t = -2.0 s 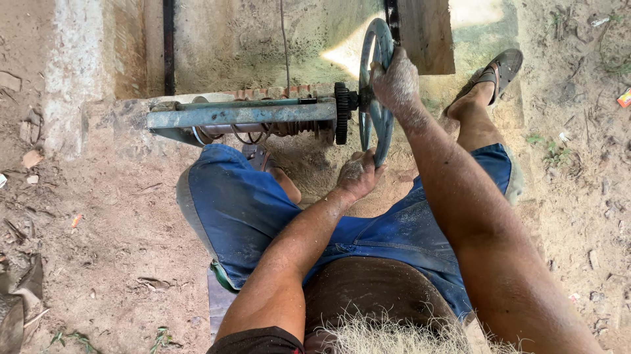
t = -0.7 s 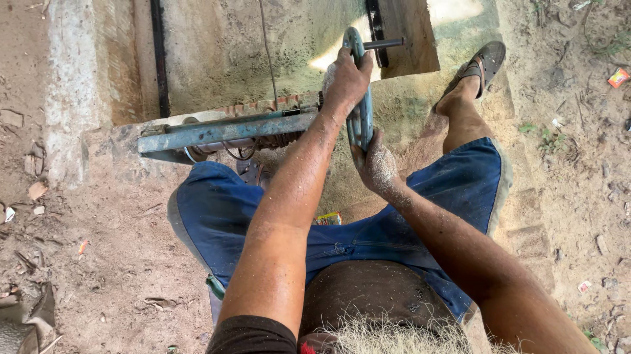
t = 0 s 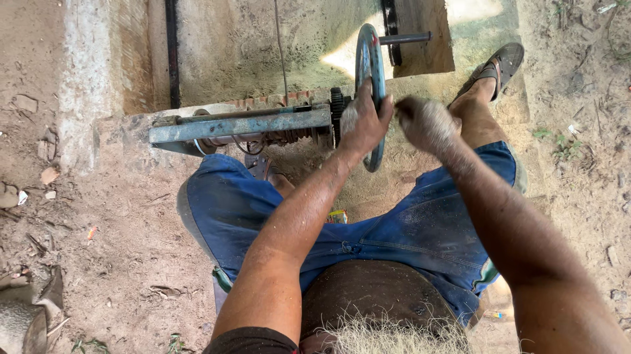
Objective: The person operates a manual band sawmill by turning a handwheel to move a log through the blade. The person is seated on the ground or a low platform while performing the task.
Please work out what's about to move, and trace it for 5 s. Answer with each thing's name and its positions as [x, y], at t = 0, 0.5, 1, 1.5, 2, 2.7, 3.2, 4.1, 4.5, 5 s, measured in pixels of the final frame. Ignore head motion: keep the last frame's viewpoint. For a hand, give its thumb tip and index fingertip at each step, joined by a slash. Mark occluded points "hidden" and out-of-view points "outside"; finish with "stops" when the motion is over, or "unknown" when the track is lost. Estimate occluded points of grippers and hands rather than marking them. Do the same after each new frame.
blue metal handwheel with crank handle: [370, 97] [371, 98] [372, 98] [371, 94] [372, 95] [388, 83] [379, 84] [381, 97] [374, 95] [373, 93]
left hand: [391, 96]/[373, 76] [392, 154]/[384, 134] [367, 172]/[359, 158] [357, 139]/[363, 132] [374, 63]/[370, 58] [418, 82]/[402, 69] [382, 125]/[392, 122] [385, 169]/[376, 151] [356, 122]/[358, 123] [389, 47]/[369, 48]
right hand: [400, 110]/[398, 109] [374, 67]/[385, 49] [362, 98]/[391, 66] [363, 138]/[394, 86] [367, 168]/[377, 125] [393, 172]/[385, 151] [414, 54]/[415, 68] [384, 87]/[390, 74] [371, 113]/[388, 99] [366, 145]/[372, 139]

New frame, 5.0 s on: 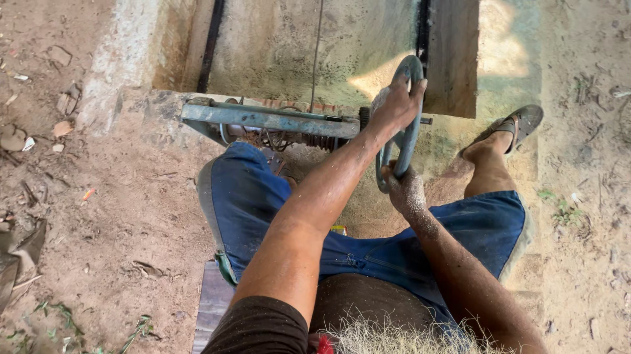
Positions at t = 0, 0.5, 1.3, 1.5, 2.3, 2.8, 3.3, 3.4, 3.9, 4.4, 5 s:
left hand: [422, 87]/[402, 84] [410, 114]/[423, 96] [413, 158]/[404, 133] [411, 174]/[401, 149] [377, 177]/[387, 178] [383, 183]/[380, 175] [378, 133]/[380, 126] [387, 120]/[386, 119] [424, 85]/[408, 88] [397, 117]/[424, 107] [417, 157]/[408, 145]
right hand: [384, 170]/[389, 166] [378, 188]/[384, 187] [426, 88]/[424, 81] [409, 79]/[414, 73] [403, 89]/[419, 80] [402, 113]/[420, 95] [391, 148]/[404, 139] [392, 155]/[406, 146] [387, 171]/[394, 164] [394, 190]/[390, 177] [423, 106]/[430, 102]

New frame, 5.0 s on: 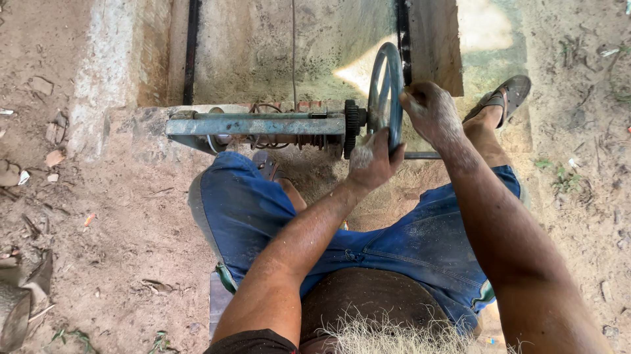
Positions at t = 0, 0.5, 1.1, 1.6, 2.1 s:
left hand: [404, 146]/[394, 135] [365, 172]/[373, 167] [376, 177]/[374, 168] [366, 162]/[368, 154] [374, 102]/[376, 103]
right hand: [403, 94]/[410, 88] [381, 81]/[395, 77] [386, 85]/[395, 80] [384, 106]/[392, 99] [378, 142]/[384, 139]

